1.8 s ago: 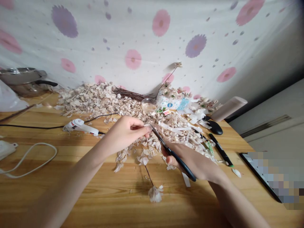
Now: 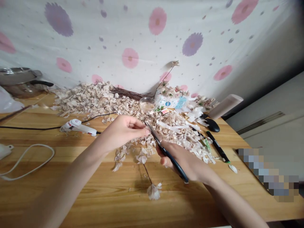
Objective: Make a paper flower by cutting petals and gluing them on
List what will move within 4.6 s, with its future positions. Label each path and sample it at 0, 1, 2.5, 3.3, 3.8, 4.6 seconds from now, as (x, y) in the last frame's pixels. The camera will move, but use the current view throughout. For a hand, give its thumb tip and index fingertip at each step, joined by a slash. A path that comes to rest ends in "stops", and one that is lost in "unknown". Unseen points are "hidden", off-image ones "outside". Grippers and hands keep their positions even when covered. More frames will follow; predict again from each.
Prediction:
black-handled scissors: (164, 151) (167, 148) (165, 147) (160, 143) (160, 149) (160, 149)
small pale petal: (147, 129) (144, 127) (145, 127) (148, 125) (155, 133) (160, 135)
left hand: (152, 133)/(149, 132) (149, 130)/(146, 132) (149, 129)/(146, 134) (149, 127)/(149, 126) (153, 136)/(155, 136) (160, 134)/(161, 138)
right hand: (159, 158)/(163, 159) (156, 152)/(171, 159) (159, 151)/(168, 161) (163, 146)/(170, 148) (159, 136)/(158, 136) (165, 145)/(160, 142)

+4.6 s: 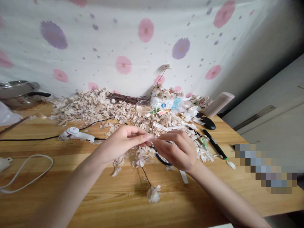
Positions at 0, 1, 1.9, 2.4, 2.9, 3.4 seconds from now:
small pale petal: (153, 137) (29, 112) (64, 110) (66, 110) (63, 109) (62, 109)
white hot glue gun: (77, 135) (72, 116) (99, 111) stops
left hand: (153, 136)/(154, 140) (16, 108)/(31, 116) (62, 109)/(67, 112) stops
right hand: (159, 146)/(153, 143) (80, 127)/(84, 129) (107, 125)/(109, 129) (108, 125)/(111, 130) (107, 125)/(115, 133) (107, 126)/(120, 133)

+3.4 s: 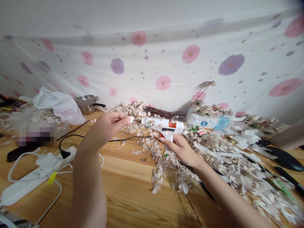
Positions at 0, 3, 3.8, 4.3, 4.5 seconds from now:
small pale petal: (131, 119) (180, 142) (223, 183) (228, 188) (226, 188)
white hot glue gun: (163, 126) (150, 145) stops
stem with pale paper flowers: hidden (214, 194) (228, 196) (228, 200) (228, 202)
left hand: (133, 119)/(132, 122) (184, 144)/(177, 144) (221, 179)/(217, 184) (226, 184)/(225, 189) (224, 184)/(225, 189)
right hand: (160, 138)/(170, 147) (215, 193)/(214, 192) (239, 197)/(238, 197) (239, 199)/(239, 201) (238, 201)/(239, 203)

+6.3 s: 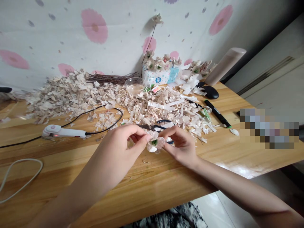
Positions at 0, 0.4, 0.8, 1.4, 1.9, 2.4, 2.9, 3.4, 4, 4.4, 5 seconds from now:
left hand: (151, 136)/(151, 141) (151, 136)/(146, 145) (150, 137)/(145, 145) (152, 137)/(152, 145) (153, 135)/(152, 143) (147, 144)/(147, 142) (145, 142)/(146, 145) (150, 140)/(152, 145) (150, 138)/(154, 142) (148, 139)/(152, 142) (149, 142)/(155, 142)

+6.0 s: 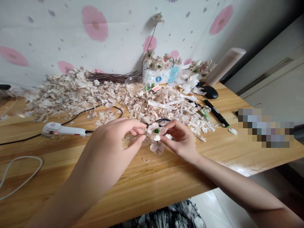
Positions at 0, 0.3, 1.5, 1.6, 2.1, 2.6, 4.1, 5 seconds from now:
stem with pale paper flowers: (156, 137) (155, 138) (159, 140) (159, 140) (160, 139) (160, 140) (157, 143) (153, 143)
left hand: (140, 136)/(146, 130) (144, 133)/(147, 130) (151, 136)/(150, 137) (151, 137)/(150, 138) (152, 140)/(146, 148) (150, 144)/(150, 145) (150, 143)/(155, 143) (143, 139)/(148, 143)
right hand: (158, 138)/(164, 135) (155, 143)/(162, 135) (157, 142)/(164, 139) (157, 142)/(164, 139) (159, 140)/(162, 138) (162, 139)/(165, 138) (161, 140)/(160, 141) (159, 142)/(159, 144)

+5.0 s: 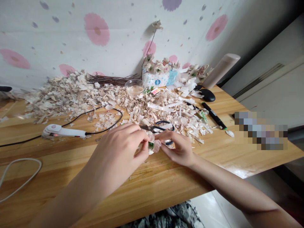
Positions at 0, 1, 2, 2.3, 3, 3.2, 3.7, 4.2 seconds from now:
stem with pale paper flowers: (153, 145) (152, 148) (150, 148) (151, 149) (152, 141) (152, 139) (153, 139) (162, 131)
left hand: (143, 141)/(148, 144) (144, 141)/(146, 146) (141, 143)/(145, 147) (141, 144)/(145, 149) (140, 123)/(136, 130) (143, 130)/(140, 133) (142, 126)/(141, 133) (161, 136)/(160, 134)
right hand: (158, 144)/(159, 146) (157, 145)/(156, 146) (156, 146)/(155, 147) (156, 146)/(154, 148) (152, 143)/(158, 138) (152, 144)/(159, 137) (154, 142)/(161, 138) (160, 140)/(169, 133)

